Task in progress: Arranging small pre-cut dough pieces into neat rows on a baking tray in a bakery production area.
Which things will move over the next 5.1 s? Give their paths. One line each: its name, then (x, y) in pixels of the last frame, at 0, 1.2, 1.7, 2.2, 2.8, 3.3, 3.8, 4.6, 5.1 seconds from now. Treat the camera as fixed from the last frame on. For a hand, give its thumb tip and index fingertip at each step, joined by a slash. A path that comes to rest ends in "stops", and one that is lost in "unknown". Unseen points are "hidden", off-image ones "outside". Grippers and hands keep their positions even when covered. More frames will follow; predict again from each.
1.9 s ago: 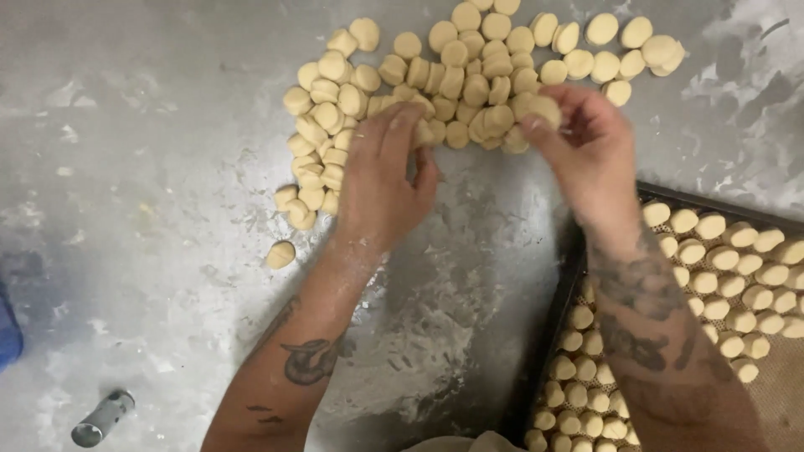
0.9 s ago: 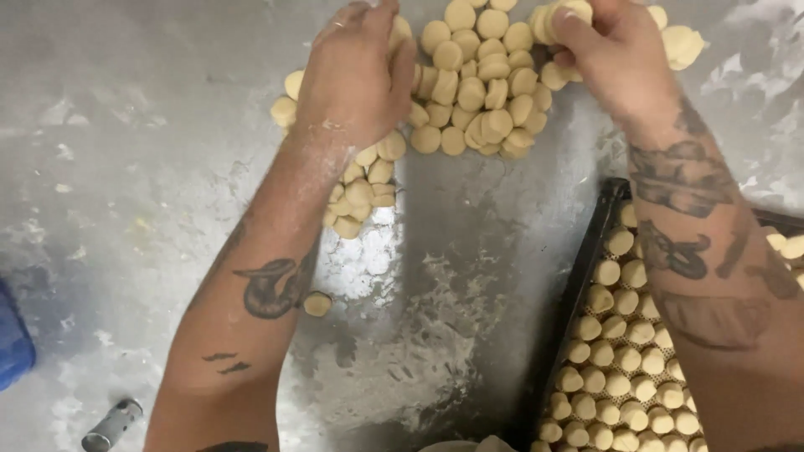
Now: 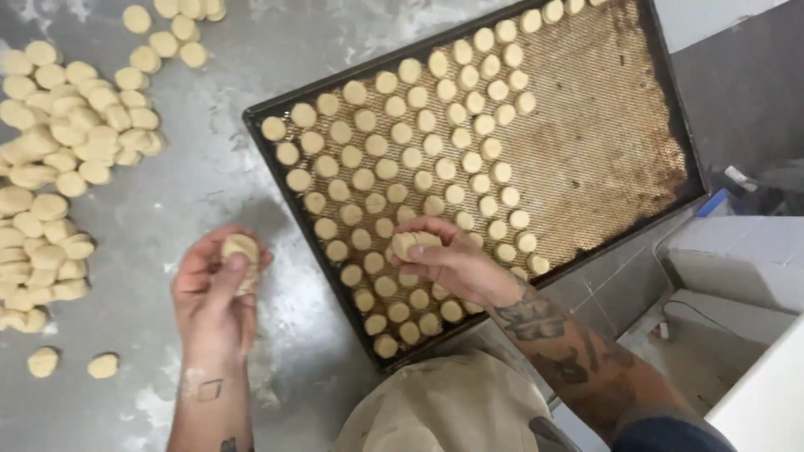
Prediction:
stack of dough rounds: (417, 245) (569, 149) (558, 154) (574, 169) (570, 174) (585, 187) (562, 194) hidden hidden
stack of dough rounds: (241, 260) (509, 167) (521, 163) (536, 181) (539, 181) (550, 205) (545, 201) hidden hidden
left hand: (240, 257)/(226, 232) (534, 167)/(503, 141) (526, 169)/(525, 160) (547, 191)/(541, 166) (543, 188)/(541, 173) (554, 208)/(560, 193) (551, 215)/(550, 210) (43, 153)/(20, 146) outside
right hand: (408, 250)/(396, 226) (558, 160)/(553, 136) (548, 159)/(549, 151) (569, 182)/(562, 159) (560, 183)/(562, 166) (585, 195)/(572, 177) (562, 211)/(565, 195) (257, 255)/(259, 235) (119, 121)/(104, 103)

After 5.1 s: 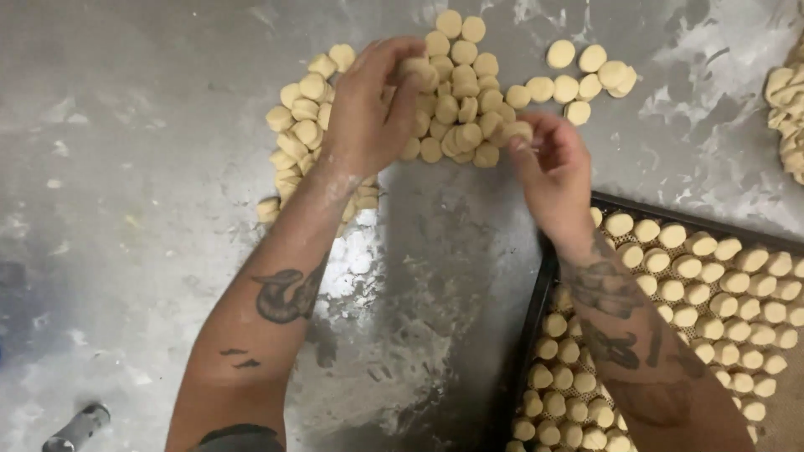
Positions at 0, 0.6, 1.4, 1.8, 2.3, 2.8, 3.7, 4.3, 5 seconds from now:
stack of dough rounds: (516, 133) (496, 57) (455, 22) (539, 136) outside outside outside outside outside
stack of dough rounds: (418, 74) (414, 56) (438, 74) (386, 289) outside outside outside outside outside
left hand: (414, 73)/(422, 46) (420, 58)/(419, 15) (455, 86)/(454, 58) (411, 300)/(385, 259) outside outside/(745, 451) outside outside outside
right hand: (513, 140)/(519, 120) (486, 82)/(509, 52) (451, 6)/(473, 39) (518, 167)/(537, 90) outside outside/(756, 447) outside outside outside

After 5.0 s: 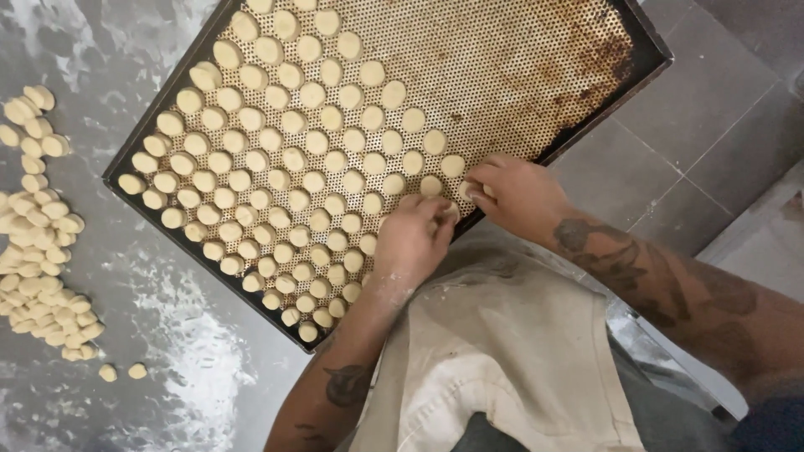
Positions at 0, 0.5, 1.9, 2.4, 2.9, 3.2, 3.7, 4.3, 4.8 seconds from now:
stack of dough rounds: (469, 190) (472, 173) outside outside outside outside stops
stack of dough rounds: (447, 213) (431, 223) outside (358, 6) outside stops
stack of dough rounds: hidden hidden hidden hidden hidden hidden hidden (34, 147) (19, 155)
left hand: (455, 219)/(449, 203) (449, 220)/(445, 203) (344, 13)/outside (369, 15)/outside (364, 30)/(359, 7) (253, 153)/(255, 132) (33, 244)/(27, 255) (6, 224)/outside outside
right hand: (470, 191)/(469, 177) (465, 177)/(459, 166) outside outside (386, 5)/outside (360, 38)/(348, 17) (57, 194)/(86, 178) (37, 156)/(26, 143) (36, 167)/(8, 145)

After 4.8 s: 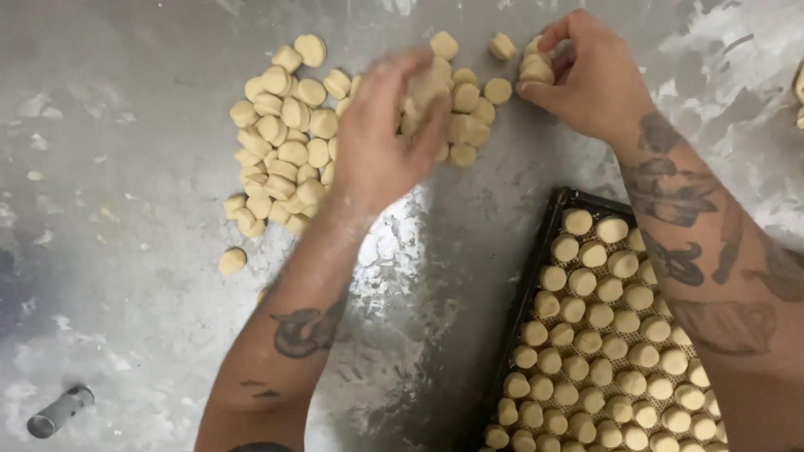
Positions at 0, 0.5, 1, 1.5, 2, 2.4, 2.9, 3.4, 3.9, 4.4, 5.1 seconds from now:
stack of dough rounds: (536, 65) (529, 36) (518, 67) (683, 421) outside outside outside outside outside outside outside
stack of dough rounds: (425, 90) (418, 43) (436, 65) (520, 330) outside outside outside outside outside outside outside
left hand: (446, 98)/(430, 56) (437, 62)/(424, 16) (462, 94)/(472, 24) (528, 339)/(518, 303) outside outside outside outside outside outside outside
right hand: (521, 85)/(549, 52) (533, 30)/(521, 15) (497, 90)/(535, 50) (690, 422)/(665, 381) outside outside outside outside outside outside outside

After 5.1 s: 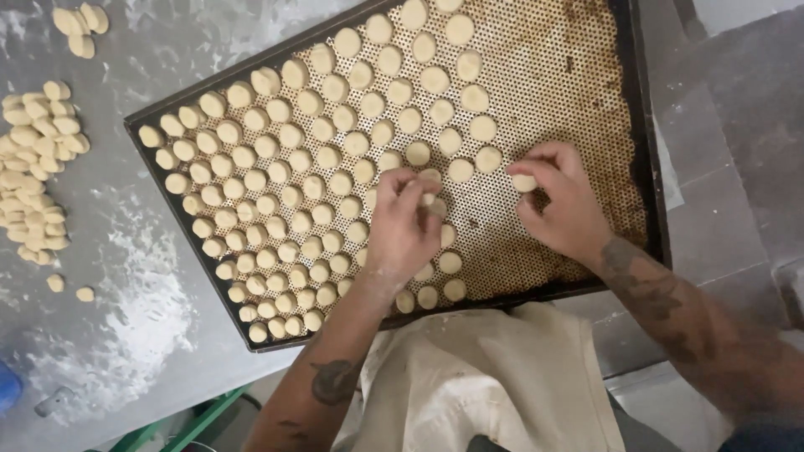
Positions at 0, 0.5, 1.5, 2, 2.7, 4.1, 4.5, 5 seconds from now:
stack of dough rounds: (524, 182) (494, 192) hidden hidden hidden hidden hidden hidden
stack of dough rounds: (428, 198) (466, 198) hidden hidden hidden hidden hidden hidden
stack of dough rounds: hidden hidden hidden (99, 61) (33, 97) (77, 133) (161, 221) (233, 286)
stack of dough rounds: hidden hidden hidden outside outside (3, 148) (49, 158) (45, 209)
left hand: (434, 206)/(438, 187) (471, 210)/(469, 200) (40, 124)/(23, 91) (9, 139)/outside outside outside/(1, 126) (85, 188)/(30, 126) (57, 229)/(30, 183)
right hand: (526, 192)/(508, 168) (495, 201)/(498, 189) (71, 147)/(87, 142) (122, 85)/(98, 66) (23, 99)/(29, 84) (93, 154)/(62, 109) (179, 245)/(144, 193) (240, 313)/(228, 262)

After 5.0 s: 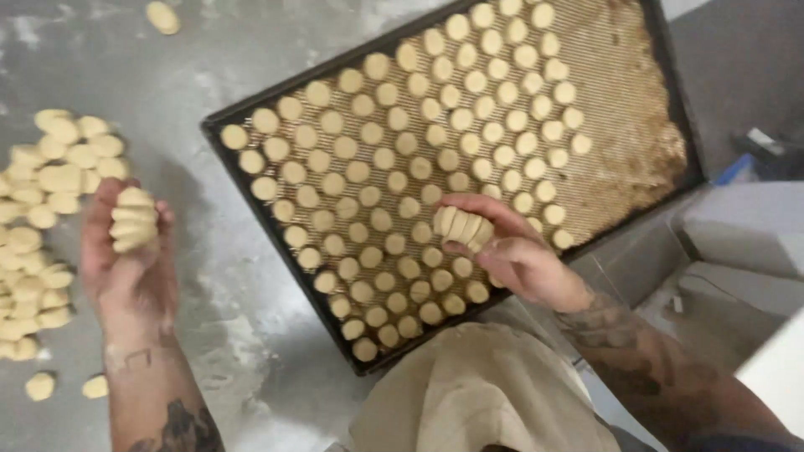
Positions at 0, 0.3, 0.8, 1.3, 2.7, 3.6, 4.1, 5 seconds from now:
stack of dough rounds: (462, 227) (560, 246) (604, 167) (621, 186) (655, 195) (598, 188) (632, 83) outside
stack of dough rounds: (133, 220) (435, 248) (571, 173) (589, 202) (596, 222) (584, 196) (571, 89) outside
left hand: (151, 244)/(111, 187) (454, 246)/(433, 218) (575, 183)/(577, 170) (602, 209)/(599, 182) (608, 230)/(595, 209) (586, 204)/(587, 195) (580, 106)/(585, 71) outside
right hand: (480, 252)/(449, 204) (562, 242)/(537, 228) (593, 175)/(591, 154) (609, 195)/(609, 174) (642, 202)/(637, 192) (598, 191)/(594, 185) (626, 97)/(626, 72) outside

